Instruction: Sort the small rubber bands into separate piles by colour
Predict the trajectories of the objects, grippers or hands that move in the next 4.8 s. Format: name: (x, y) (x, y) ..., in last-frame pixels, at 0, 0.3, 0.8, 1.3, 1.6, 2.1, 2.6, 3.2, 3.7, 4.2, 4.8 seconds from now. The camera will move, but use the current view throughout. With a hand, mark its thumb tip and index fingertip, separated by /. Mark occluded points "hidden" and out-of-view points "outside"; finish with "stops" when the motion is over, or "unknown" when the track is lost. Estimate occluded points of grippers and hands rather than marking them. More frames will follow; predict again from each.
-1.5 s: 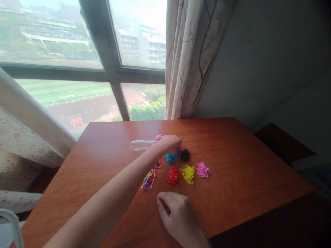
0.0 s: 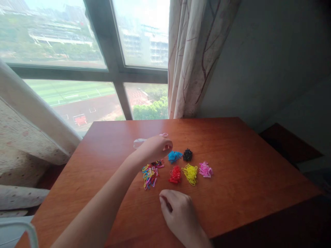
pink rubber band: (154, 183) (154, 183) (157, 179) (207, 172) (210, 171) hidden hidden hidden hidden hidden hidden
yellow rubber band: hidden hidden hidden hidden hidden hidden hidden (148, 173) (148, 173) (145, 175) (174, 177)
left hand: (168, 150)/(169, 153) (149, 170)/(153, 171) (141, 182)/(144, 183) (141, 182)/(144, 184) (141, 181)/(144, 183) (141, 182)/(144, 183) (141, 180)/(144, 177) (143, 179)/(146, 173) (142, 178)/(146, 175) (140, 179)/(142, 176) (169, 178)/(172, 178)
right hand: (165, 198)/(160, 203) (160, 193)/(158, 193) (164, 186)/(159, 191) (211, 176)/(209, 175) (213, 173)/(212, 172) (189, 179)/(186, 180) (163, 193)/(160, 198) (162, 194)/(160, 200) (163, 194)/(161, 200) (162, 194)/(160, 200) (164, 202)/(160, 206)

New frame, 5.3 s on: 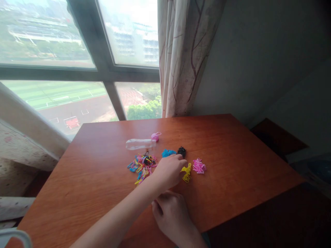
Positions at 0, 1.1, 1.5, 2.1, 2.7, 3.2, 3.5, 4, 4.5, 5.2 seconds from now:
blue rubber band: hidden hidden (149, 182) (146, 184) (170, 156) (173, 154) hidden hidden hidden hidden
left hand: (184, 172)/(186, 169) (133, 184)/(137, 183) (133, 186)/(139, 185) stops
right hand: (158, 203)/(154, 205) (152, 191)/(150, 188) (153, 185)/(151, 186) (153, 185)/(151, 188) (172, 157)/(171, 158) (173, 155)/(173, 155) (169, 164)/(167, 166) (148, 197)/(144, 201) (145, 191)/(143, 193) (149, 188)/(145, 192)

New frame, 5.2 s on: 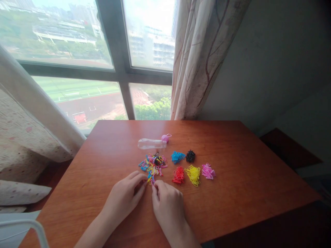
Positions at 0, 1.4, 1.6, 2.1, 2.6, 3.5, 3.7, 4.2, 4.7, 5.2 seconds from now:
red rubber band: (157, 186) (157, 186) (157, 186) (157, 182) (169, 181) hidden hidden hidden hidden hidden
pink rubber band: hidden hidden hidden hidden hidden (157, 178) (157, 178) (157, 178) (158, 177) (172, 179)
left hand: (143, 183)/(147, 184) (144, 184)/(150, 183) (149, 186)/(153, 186) (153, 186)/(155, 188) (163, 184)/(166, 187) (156, 178)/(159, 179) (144, 179)/(146, 178) (143, 183)/(145, 183) stops
right hand: (158, 187)/(154, 191) (197, 183)/(194, 184) (182, 189)/(178, 191) (179, 192)/(174, 193) (180, 193)/(174, 194) (180, 193)/(174, 194) (178, 193)/(173, 195) (163, 191)/(160, 192) (161, 183)/(160, 184) (176, 183)/(173, 187)

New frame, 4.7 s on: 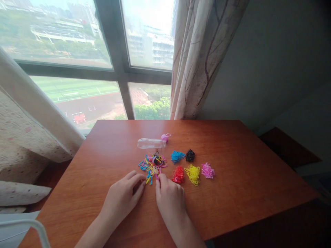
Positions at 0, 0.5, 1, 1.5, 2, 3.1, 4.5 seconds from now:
pink rubber band: (157, 177) (171, 179) (212, 174) hidden hidden hidden hidden
yellow rubber band: (148, 180) (148, 180) (148, 180) (148, 180) (148, 181) (190, 174) hidden
left hand: (143, 183)/(145, 183) (143, 183)/(146, 184) (142, 183)/(146, 183) (143, 183)/(145, 184) (144, 184)/(145, 186) (186, 179)/(185, 182) (143, 176)/(146, 176)
right hand: (161, 182)/(159, 183) (176, 183)/(173, 186) (215, 174)/(214, 174) (205, 176)/(203, 175) (172, 191)/(167, 192) (173, 202)/(168, 208) (169, 199)/(164, 201)

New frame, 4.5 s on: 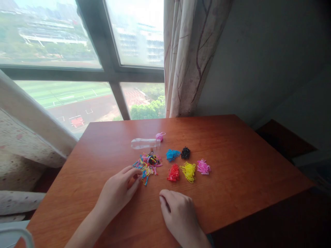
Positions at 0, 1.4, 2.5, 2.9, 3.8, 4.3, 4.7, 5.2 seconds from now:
blue rubber band: (146, 182) (148, 181) (176, 154) hidden hidden hidden hidden hidden
yellow rubber band: hidden hidden (145, 183) (145, 183) (146, 183) (170, 182) (191, 169) hidden
left hand: (138, 177)/(141, 177) (139, 183)/(145, 184) (140, 182)/(144, 185) (138, 183)/(142, 184) (140, 184)/(144, 187) (163, 179)/(164, 182) (188, 174)/(187, 177) (161, 166)/(163, 167)
right hand: (165, 198)/(160, 201) (153, 186)/(150, 187) (180, 154)/(180, 155) (177, 161)/(176, 163) (160, 197)/(155, 201) (161, 200)/(156, 202) (161, 203)/(155, 205) (159, 201)/(154, 203)

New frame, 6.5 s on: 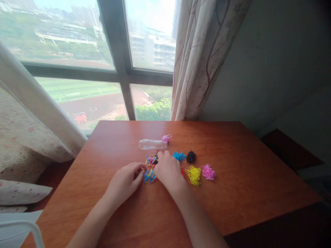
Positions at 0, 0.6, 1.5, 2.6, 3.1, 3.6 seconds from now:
blue rubber band: hidden hidden (152, 182) (174, 162) (181, 156) hidden
left hand: (144, 172)/(147, 171) (143, 173)/(147, 172) (141, 179)/(145, 178) (142, 179)/(146, 176) (142, 179)/(146, 177) (144, 181)/(147, 180)
right hand: (160, 163)/(159, 159) (162, 173)/(154, 171) (153, 184)/(154, 184) (177, 166)/(174, 167) (182, 157)/(180, 157) (160, 196)/(158, 195)

